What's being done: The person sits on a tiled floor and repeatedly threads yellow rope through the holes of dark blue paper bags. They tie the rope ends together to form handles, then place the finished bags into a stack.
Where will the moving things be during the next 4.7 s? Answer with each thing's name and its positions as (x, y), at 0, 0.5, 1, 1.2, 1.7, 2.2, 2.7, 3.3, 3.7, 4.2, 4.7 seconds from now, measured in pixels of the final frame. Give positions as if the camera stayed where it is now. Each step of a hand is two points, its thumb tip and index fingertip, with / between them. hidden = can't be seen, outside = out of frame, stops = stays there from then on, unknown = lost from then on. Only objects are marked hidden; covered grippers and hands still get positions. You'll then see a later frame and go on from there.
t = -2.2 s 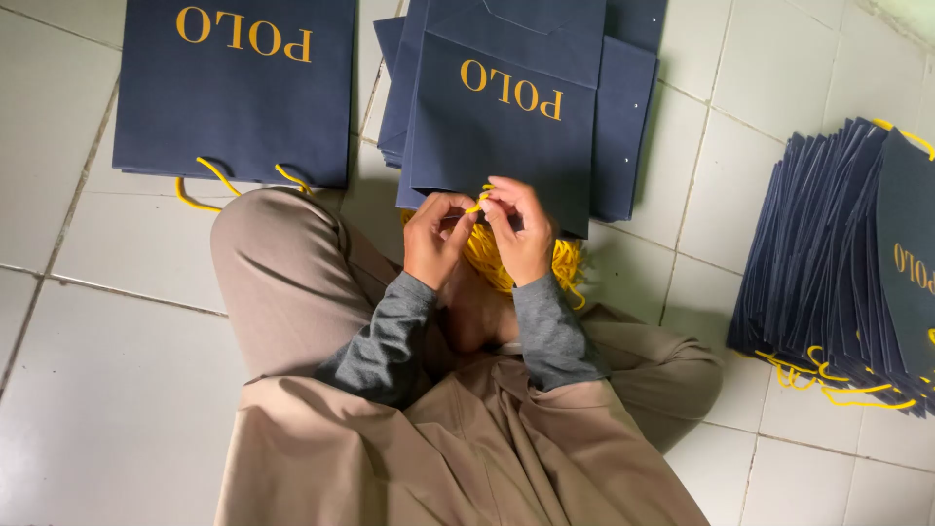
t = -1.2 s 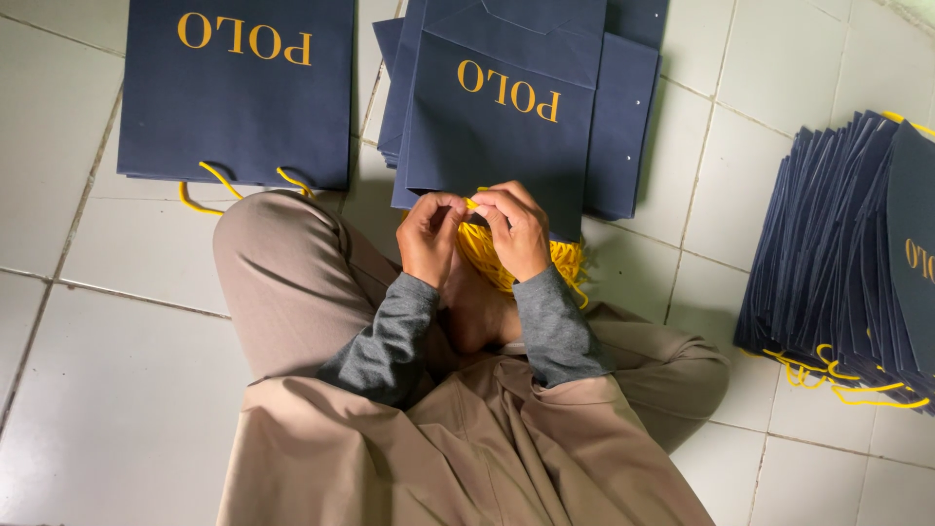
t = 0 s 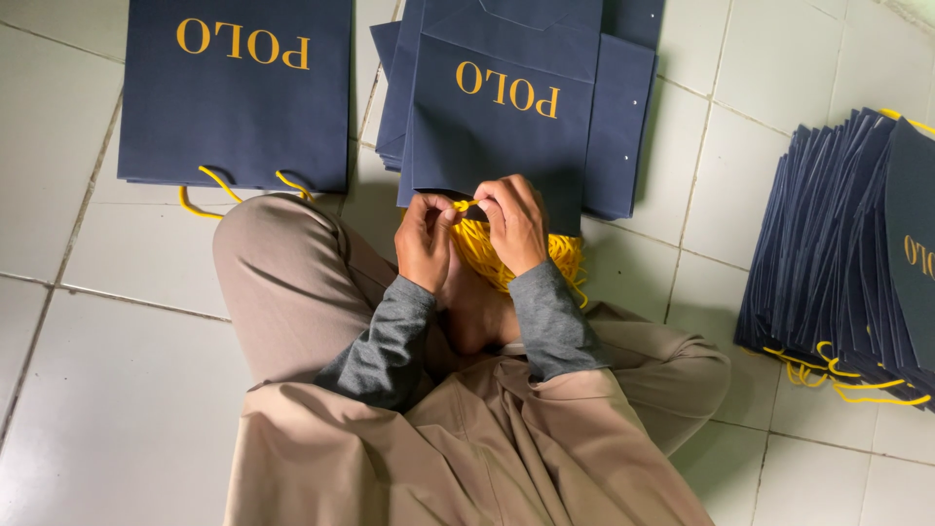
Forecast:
yellow handle rope: (463, 206) (464, 212) (461, 208) (462, 209) (471, 215) (476, 211) (501, 203) (505, 203) (500, 207) (499, 203) (499, 198)
left hand: (448, 207)/(450, 209) (453, 210)/(454, 210) (452, 206)/(453, 210) (452, 207)/(454, 211) (467, 218)/(463, 211) (464, 228)/(464, 218) (479, 229)/(476, 218) (471, 236)/(469, 227) (472, 252)/(465, 210) (466, 240)/(469, 200) (452, 231)/(454, 192)
right hand: (482, 196)/(478, 198) (466, 218)/(474, 199) (478, 209)/(466, 202) (485, 209)/(465, 204) (479, 212)/(475, 197) (490, 205)/(485, 202) (485, 220)/(480, 220) (494, 219)/(473, 216) (505, 206)/(506, 183) (499, 204)/(497, 197) (529, 187)/(527, 175)

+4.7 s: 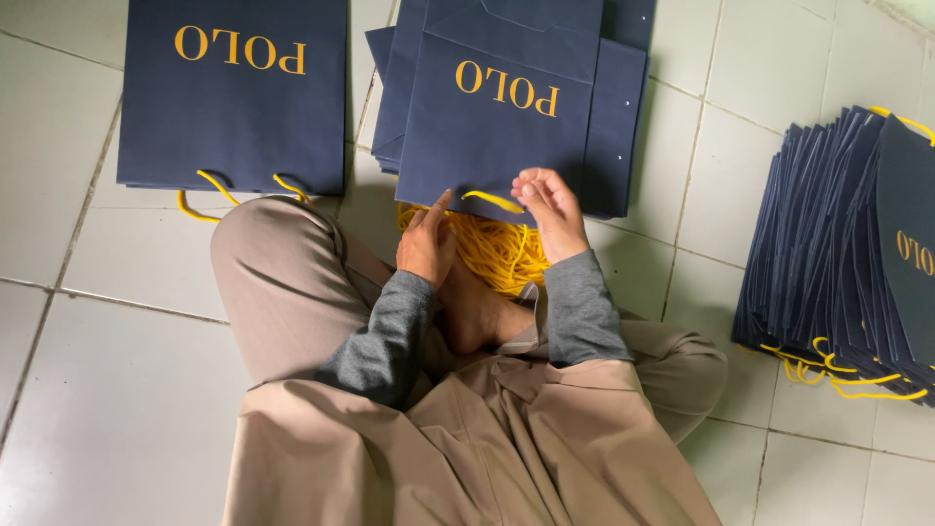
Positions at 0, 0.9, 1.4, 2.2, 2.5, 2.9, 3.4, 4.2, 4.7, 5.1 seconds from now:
yellow handle rope: (495, 199) (520, 177) (496, 155) hidden hidden hidden hidden hidden hidden hidden
yellow handle rope: hidden hidden hidden hidden hidden hidden hidden (549, 244) (593, 256) (614, 283)
left hand: (450, 232)/(450, 193) (492, 254)/(506, 219) (486, 244)/(487, 226) (438, 206)/(431, 193) (436, 205)/(432, 193) (423, 213)/(411, 190) (426, 215)/(419, 204) (502, 253)/(501, 249) (504, 271)/(511, 259) (513, 268)/(514, 249)
right hand: (524, 187)/(522, 176) (557, 175)/(548, 174) (512, 208)/(497, 176) (525, 220)/(517, 226) (540, 221)/(540, 233) (505, 251)/(507, 240) (485, 262)/(485, 256) (594, 249)/(594, 248) (693, 263)/(670, 262) (725, 279)/(699, 277)

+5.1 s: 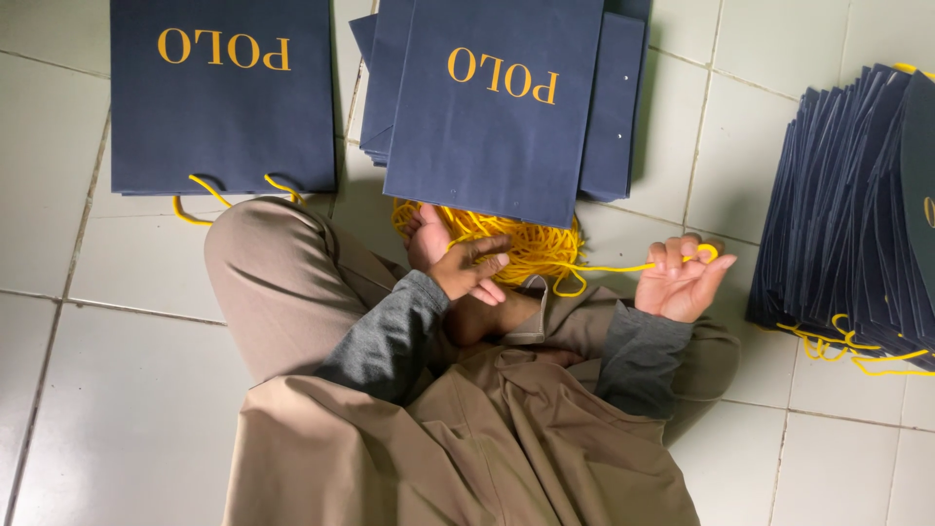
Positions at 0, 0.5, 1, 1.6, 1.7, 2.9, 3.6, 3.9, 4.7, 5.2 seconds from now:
yellow handle rope: (614, 269) (610, 271) (554, 273) (564, 269) stops
left hand: (508, 258)/(510, 238) (461, 215)/(464, 208) (450, 205)/(455, 212) (403, 201)/(397, 195) (405, 199)/(401, 193) (403, 191)/(415, 203) (399, 189)/(403, 189) (400, 190)/(404, 192) (407, 197)/(406, 198) (399, 197)/(400, 197)
right hand: (730, 261)/(702, 260) (687, 241)/(680, 243) (564, 217)/(560, 225) (572, 219)/(576, 224) (573, 219)/(576, 225) (569, 221)/(572, 231) (574, 222)/(577, 230) (566, 221)/(571, 225) (572, 222)/(572, 228) (590, 219)/(576, 233)

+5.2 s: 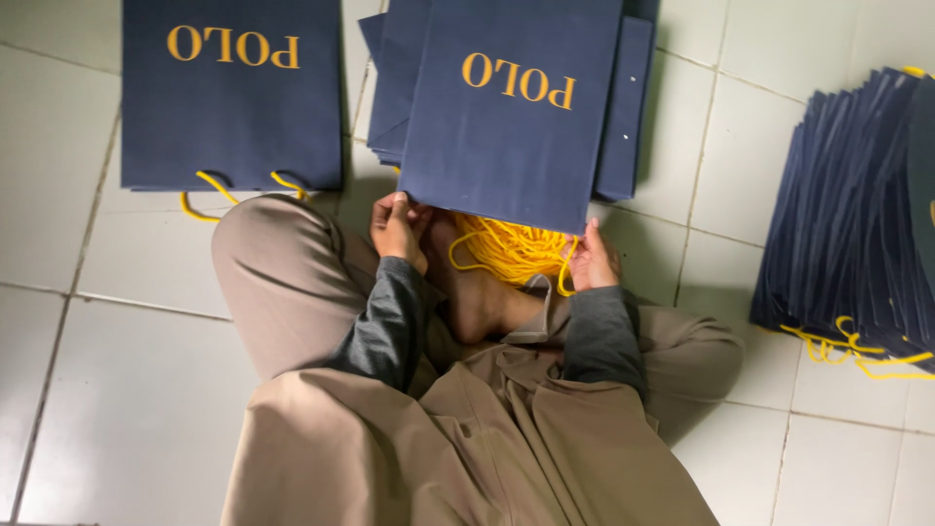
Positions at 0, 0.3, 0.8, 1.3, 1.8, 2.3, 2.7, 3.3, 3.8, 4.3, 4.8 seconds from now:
yellow handle rope: (564, 270) (565, 270) (566, 272) (558, 273) (567, 270) (567, 269) (566, 270) (564, 267) (590, 267) (518, 197) (474, 192)
left hand: (402, 195)/(403, 196) (398, 193)/(396, 193) (393, 191)/(395, 195) (388, 188)/(393, 190) (397, 191)/(401, 190) (410, 189)/(421, 202) (433, 191)/(432, 198) (465, 216)/(467, 212) (470, 198)/(469, 198) (457, 197)/(454, 188) (468, 204)/(463, 200)
right hand: (593, 219)/(579, 233) (588, 223)/(577, 232) (577, 225)/(576, 225) (562, 223)/(566, 227) (570, 218)/(573, 227) (572, 217)/(574, 227) (574, 217)/(575, 227) (575, 224)/(577, 230) (621, 229)/(631, 227) (526, 203)/(526, 190) (466, 194)/(460, 184)

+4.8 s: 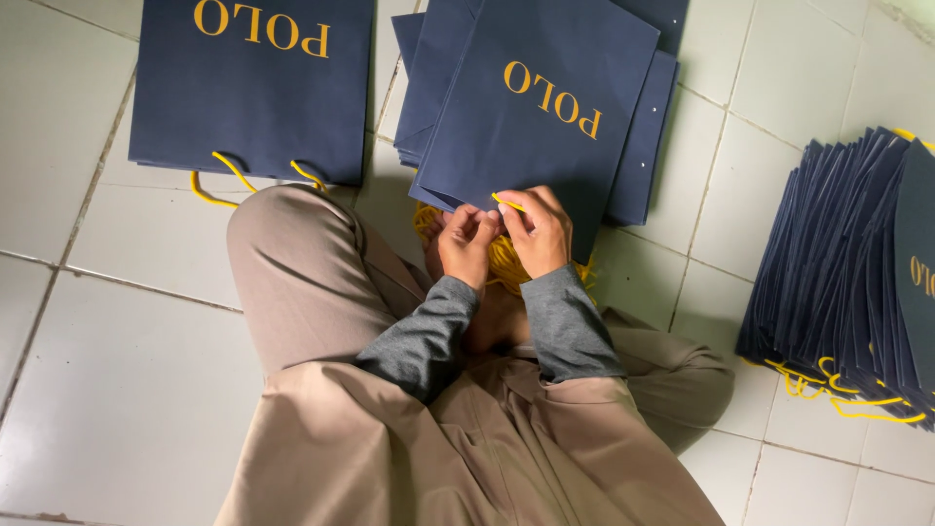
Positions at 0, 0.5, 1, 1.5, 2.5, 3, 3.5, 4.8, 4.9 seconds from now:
yellow handle rope: (511, 205) (511, 206) (524, 232) (520, 232) (513, 220) (529, 213) (510, 213) (511, 206) (518, 205)
left hand: (493, 214)/(489, 209) (497, 217)/(493, 210) (521, 238)/(523, 247) (511, 237)/(513, 242) (504, 227)/(511, 232) (499, 226)/(506, 225) (496, 223)/(504, 223) (487, 213)/(486, 211) (487, 215)/(485, 213)
right hand: (503, 206)/(499, 195) (503, 206)/(500, 197) (516, 227)/(516, 227) (516, 223)/(518, 229) (513, 214)/(511, 214) (509, 210)/(510, 207) (512, 209)/(505, 207) (494, 237)/(496, 185) (513, 244)/(510, 187)

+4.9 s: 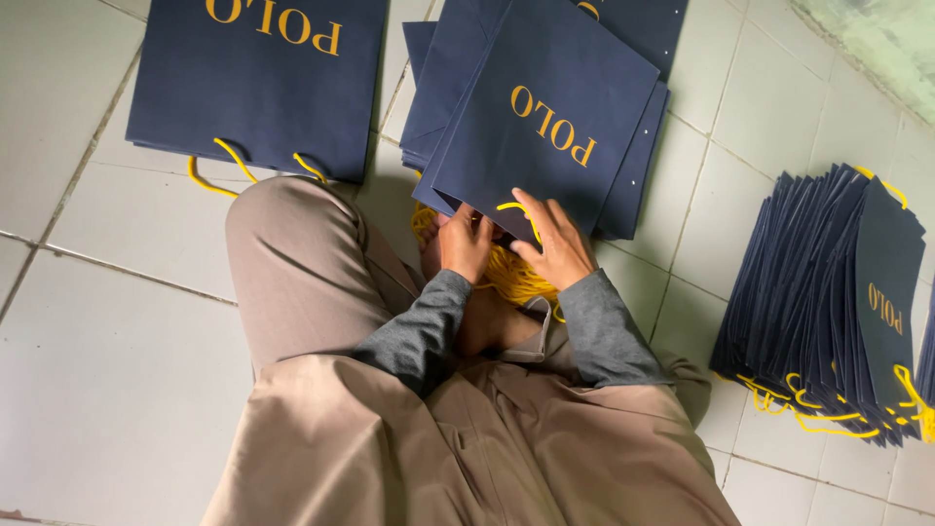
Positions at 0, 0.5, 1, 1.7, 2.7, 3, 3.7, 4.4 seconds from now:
yellow handle rope: (520, 209) (518, 196) (524, 222) (530, 177) (528, 187) (523, 182) (511, 194) (519, 190)
left hand: (489, 217)/(487, 215) (498, 245)/(451, 222) (521, 227)/(520, 229) (511, 238)/(514, 240) stops
right hand: (514, 246)/(515, 191) (522, 225)/(528, 191) (569, 252)/(565, 231) (561, 227)/(557, 223) (546, 236)/(547, 224) (539, 236)/(537, 216) (532, 243)/(524, 233) (538, 236)/(537, 235)

